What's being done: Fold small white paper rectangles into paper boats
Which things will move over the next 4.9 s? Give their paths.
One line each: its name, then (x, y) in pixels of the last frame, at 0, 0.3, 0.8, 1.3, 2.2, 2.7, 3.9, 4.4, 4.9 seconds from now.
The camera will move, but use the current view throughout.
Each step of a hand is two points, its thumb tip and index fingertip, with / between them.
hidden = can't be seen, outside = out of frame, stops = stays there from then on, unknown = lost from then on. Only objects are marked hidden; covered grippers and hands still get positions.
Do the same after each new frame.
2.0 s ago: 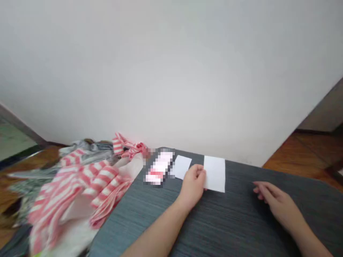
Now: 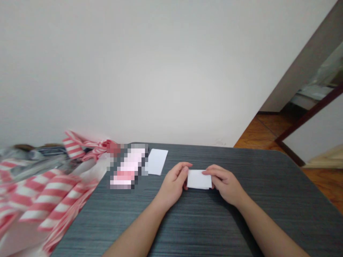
left hand: (190, 169)/(193, 167) (194, 174)/(193, 169) (195, 174)/(194, 169) (194, 174)/(192, 181) (193, 173)/(191, 180) (197, 178)/(192, 188) (197, 178)/(193, 186) (196, 177)/(192, 184) (195, 177)/(192, 182)
right hand: (210, 176)/(202, 177) (211, 172)/(203, 168) (206, 177)/(203, 174) (207, 175)/(204, 172) (207, 176)/(204, 172) (202, 178)/(199, 176) (203, 175)/(201, 180) (205, 173)/(205, 179) (207, 172)/(208, 179)

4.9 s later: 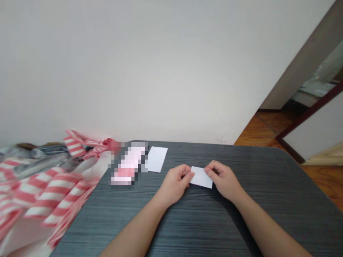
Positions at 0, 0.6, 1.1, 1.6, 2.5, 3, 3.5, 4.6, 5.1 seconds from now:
left hand: (194, 174)/(192, 180) (193, 171)/(191, 176) (194, 172)/(191, 177) (195, 174)/(197, 179) (192, 170)/(192, 178) (195, 171)/(197, 173) (194, 170)/(194, 175) (191, 167)/(195, 170) (192, 170)/(193, 168)
right hand: (206, 170)/(208, 176) (209, 168)/(210, 174) (209, 168)/(209, 174) (204, 175)/(205, 181) (208, 172)/(210, 179) (207, 172)/(207, 176) (203, 176)/(203, 178) (208, 174)/(201, 176) (208, 171)/(200, 165)

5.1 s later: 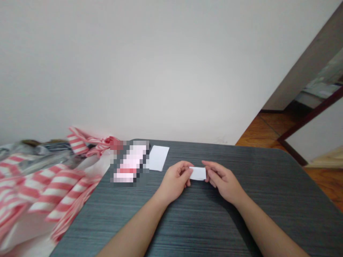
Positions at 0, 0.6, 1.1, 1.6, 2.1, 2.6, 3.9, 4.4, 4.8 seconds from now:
left hand: (193, 170)/(194, 169) (194, 170)/(194, 168) (196, 172)/(196, 173) (196, 172)/(198, 169) (196, 172)/(200, 171) (197, 172)/(199, 179) (197, 173)/(198, 171) stops
right hand: (209, 171)/(201, 165) (205, 175)/(204, 178) (206, 173)/(204, 176) (207, 175)/(201, 168) (207, 171)/(210, 181) (207, 174)/(202, 175) (208, 177)/(197, 176) (207, 175)/(200, 170) (207, 174)/(205, 178)

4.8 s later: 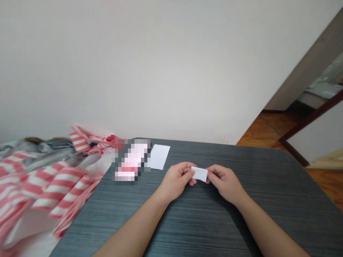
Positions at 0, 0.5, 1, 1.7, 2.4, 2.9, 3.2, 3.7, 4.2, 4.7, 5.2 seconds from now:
small white paper: (199, 174) (200, 174) (200, 174) (200, 174) (200, 175) (198, 182) (198, 182) (200, 178) (201, 177) (200, 176) (197, 177)
left hand: (196, 172)/(198, 169) (196, 172)/(198, 169) (197, 172)/(198, 169) (198, 173)/(198, 170) (198, 174)/(198, 171) (199, 175)/(199, 182) (198, 175)/(198, 181) (197, 172)/(196, 179) (197, 171)/(194, 180) (196, 172)/(195, 179) (196, 171)/(195, 182)
right hand: (207, 173)/(204, 177) (207, 172)/(205, 175) (207, 170)/(204, 177) (206, 171)/(207, 181) (207, 171)/(208, 180) (202, 176)/(205, 186) (203, 176)/(205, 185) (206, 174)/(209, 183) (208, 172)/(211, 181) (207, 172)/(207, 177) (204, 175)/(204, 183)

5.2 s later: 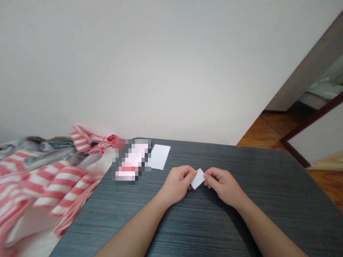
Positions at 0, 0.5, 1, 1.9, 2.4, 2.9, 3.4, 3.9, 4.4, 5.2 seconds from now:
left hand: (197, 172)/(196, 183) (198, 172)/(198, 183) (199, 171)/(196, 176) (195, 169)/(200, 167) (198, 173)/(198, 181) (198, 173)/(198, 181) (197, 176)/(197, 184) (201, 175)/(200, 183) (200, 178)/(203, 175) (201, 178)/(203, 178)
right hand: (205, 176)/(205, 184) (207, 172)/(208, 179) (204, 178)/(203, 178) (207, 173)/(204, 174) (210, 169)/(204, 175) (206, 175)/(205, 180) (206, 177)/(206, 185) (206, 176)/(202, 173) (208, 173)/(205, 172) (208, 174)/(205, 174)

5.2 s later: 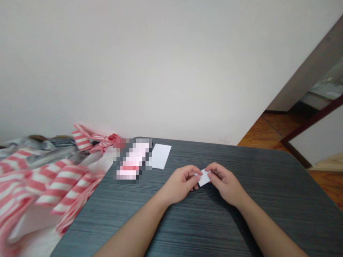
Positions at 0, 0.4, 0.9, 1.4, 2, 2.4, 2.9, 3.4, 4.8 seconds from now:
left hand: (201, 178)/(203, 178) (202, 181)/(203, 179) (201, 177)/(201, 179) (201, 175)/(203, 174) (202, 176)/(203, 180) (201, 176)/(202, 183) (202, 177)/(201, 185) (201, 175)/(199, 184) (199, 173)/(198, 185)
right hand: (208, 174)/(205, 174) (209, 175)/(206, 173) (205, 180)/(204, 182) (208, 176)/(205, 179) (208, 174)/(206, 177) (207, 174)/(206, 177) (207, 174)/(205, 177) (207, 175)/(205, 174) (204, 176)/(203, 176)

